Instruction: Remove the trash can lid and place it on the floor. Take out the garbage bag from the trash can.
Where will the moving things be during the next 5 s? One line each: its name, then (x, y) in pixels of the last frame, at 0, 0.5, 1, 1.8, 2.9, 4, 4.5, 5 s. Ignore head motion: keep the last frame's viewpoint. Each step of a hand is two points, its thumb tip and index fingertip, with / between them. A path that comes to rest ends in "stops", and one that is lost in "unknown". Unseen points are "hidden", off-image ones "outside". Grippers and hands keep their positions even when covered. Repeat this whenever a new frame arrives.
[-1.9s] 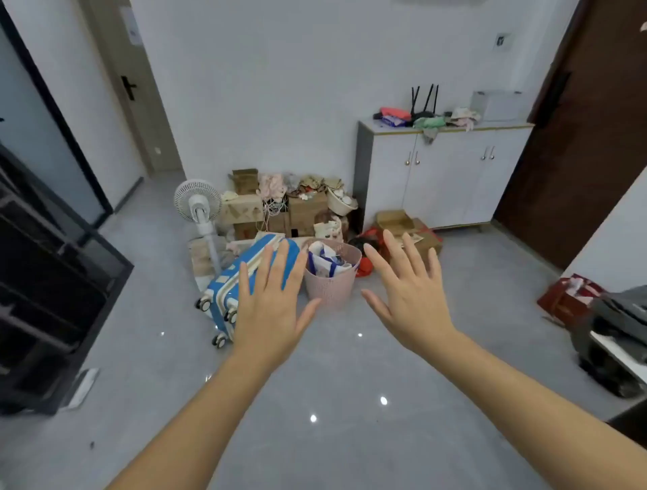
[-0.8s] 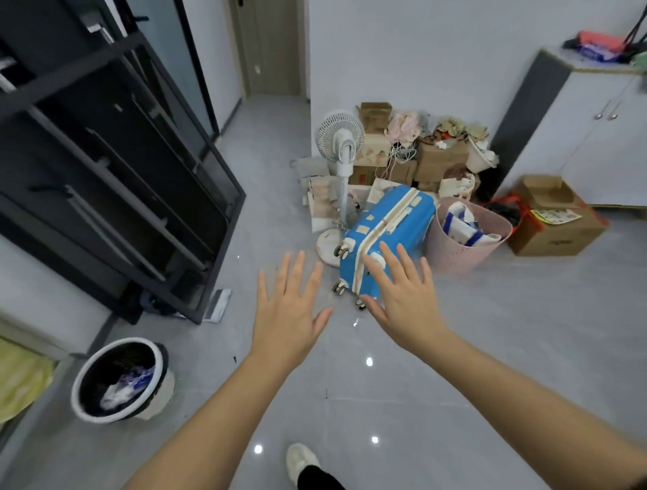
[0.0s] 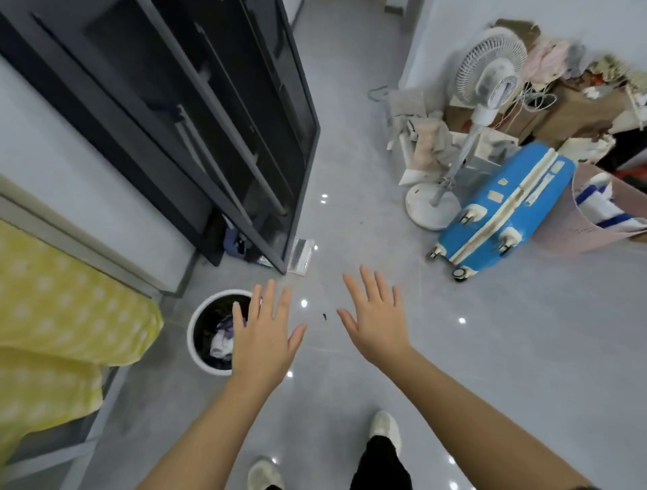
white ring-shaped trash can lid: (226, 332) (226, 332) (233, 334) (230, 327) (325, 322) (321, 328) stops
left hand: (302, 322)/(283, 295) (234, 329)/(220, 313) (201, 334)/(185, 321) (189, 331)/(186, 318) (295, 314)/(293, 311) (297, 333)/(291, 325) (274, 345)/(273, 338) (258, 356)/(260, 351)
right hand: (340, 308)/(348, 275) (265, 325)/(268, 305) (268, 318)/(271, 305) (269, 309)/(269, 301) (356, 320)/(358, 321) (339, 327)/(346, 319) (276, 324)/(274, 324) (267, 337)/(265, 336)

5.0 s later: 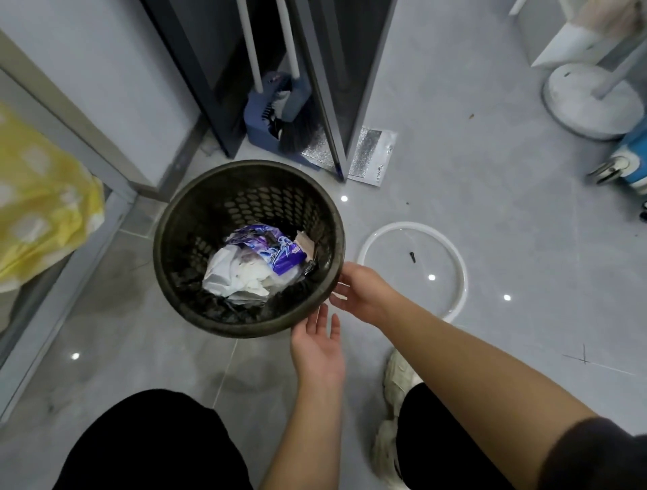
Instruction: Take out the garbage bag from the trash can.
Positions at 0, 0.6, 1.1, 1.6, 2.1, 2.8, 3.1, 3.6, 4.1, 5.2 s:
black garbage bag: (250, 250) (253, 254) (249, 258) (243, 260) (256, 258) (261, 250) (261, 251) (263, 240) (252, 245) (268, 256)
left hand: (307, 309)/(312, 299) (311, 321)/(310, 320) (278, 319)/(278, 309) (241, 293)/(214, 311) (120, 254)/(122, 238) (121, 222)/(115, 192) (127, 199)/(114, 210) (106, 166)/(123, 190) (162, 214)/(156, 202) (248, 197)/(242, 203)
right hand: (329, 271)/(326, 269) (339, 263)/(332, 269) (344, 262)/(326, 260) (313, 251)/(322, 250) (358, 203)/(354, 196) (359, 163)/(360, 176) (323, 177)/(347, 179) (322, 146)/(340, 163) (312, 188)/(328, 176) (277, 184)/(275, 191)

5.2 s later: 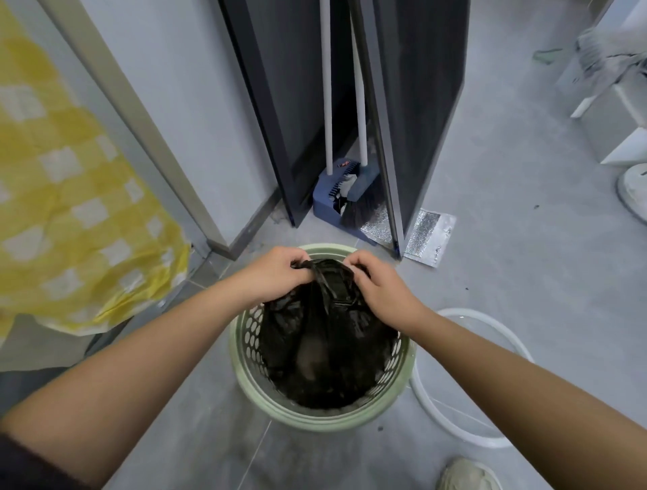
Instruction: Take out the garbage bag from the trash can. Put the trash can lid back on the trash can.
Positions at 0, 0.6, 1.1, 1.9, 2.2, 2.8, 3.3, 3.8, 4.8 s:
white ring-shaped trash can lid: (473, 378) (473, 378) (473, 378) (473, 378) (473, 378) (473, 378) (473, 378) (473, 378) (478, 359)
black garbage bag: (327, 333) (318, 343) (323, 336) (310, 302) (301, 279) (510, 259) outside outside (609, 439)
left hand: (317, 274)/(311, 279) (342, 274)/(339, 271) (258, 263)/(245, 256) (244, 304)/(237, 319) (218, 315)/(215, 331) (386, 256)/(395, 262) (549, 347)/(543, 376) (588, 389)/(583, 410) (441, 369)/(423, 360)
right hand: (346, 265)/(344, 272) (289, 310)/(287, 280) (303, 275)/(300, 280) (302, 213)/(306, 220) (312, 173)/(311, 183) (614, 47)/(550, 84) outside outside (624, 379)/(612, 385)

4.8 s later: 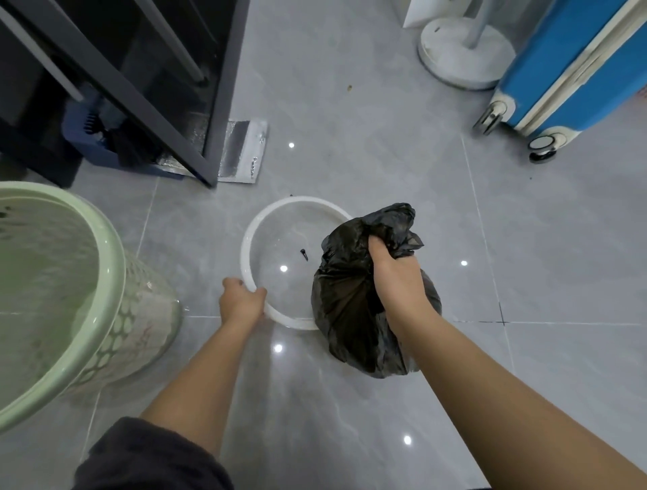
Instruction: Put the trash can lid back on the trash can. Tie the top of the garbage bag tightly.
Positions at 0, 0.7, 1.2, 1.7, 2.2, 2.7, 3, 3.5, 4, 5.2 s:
white ring-shaped trash can lid: (305, 263) (118, 206) outside outside outside outside outside outside stops
black garbage bag: (369, 295) (323, 311) (232, 327) (224, 326) (234, 322) (234, 325) (234, 325) (279, 314) (291, 336) (269, 327)
left hand: (260, 289)/(244, 287) outside outside outside outside outside (115, 263)/(85, 213) (273, 311)/(262, 247) (276, 267)/(284, 260) (250, 231)/(280, 256)
right hand: (374, 234)/(366, 244) (335, 235)/(330, 236) (243, 252)/(245, 253) (231, 254)/(229, 252) (236, 253)/(240, 249) (236, 255)/(234, 254) (237, 254)/(232, 254) (262, 249)/(251, 251) (323, 238)/(308, 255) (292, 291)/(275, 285)

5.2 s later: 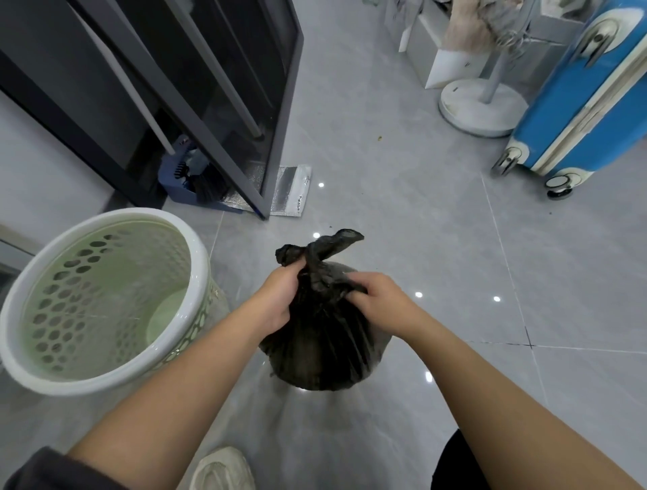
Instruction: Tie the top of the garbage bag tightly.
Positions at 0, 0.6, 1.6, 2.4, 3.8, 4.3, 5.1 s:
black garbage bag: (326, 321) (344, 346) (313, 334) (325, 385) (331, 392) (351, 353) (329, 330)
left hand: (313, 247)/(333, 267) (334, 261)/(339, 261) (315, 220)/(307, 252) (321, 238)/(317, 265) (303, 309)/(306, 305) (281, 289)/(293, 269) (315, 290)/(297, 308)
right hand: (343, 294)/(330, 289) (334, 274)/(348, 306) (306, 318)/(315, 270) (309, 324)/(289, 317) (294, 346)/(297, 350) (322, 313)/(326, 315) (315, 292)/(323, 282)

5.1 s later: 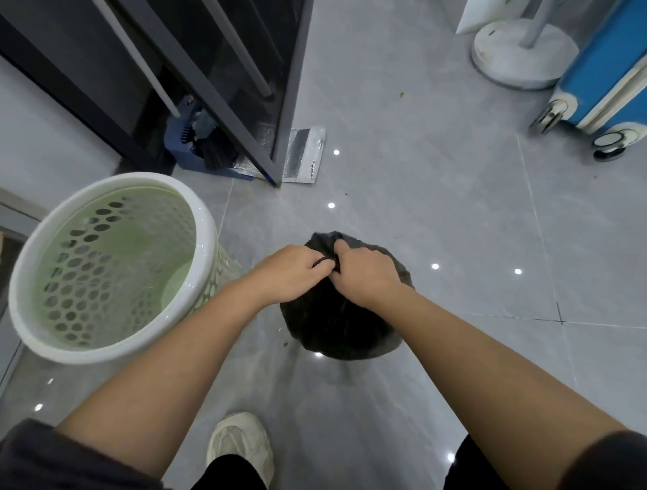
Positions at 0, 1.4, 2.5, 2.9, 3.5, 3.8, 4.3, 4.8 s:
black garbage bag: (344, 303) (332, 309) (332, 303) (335, 304) (338, 302) (340, 306) (333, 296) (344, 301)
left hand: (330, 261)/(310, 280) (320, 245)/(296, 260) (319, 237)/(304, 258) (313, 240)/(302, 260) (313, 240)/(307, 263) (310, 242)/(305, 265) (315, 238)/(310, 265) (306, 247)/(304, 269)

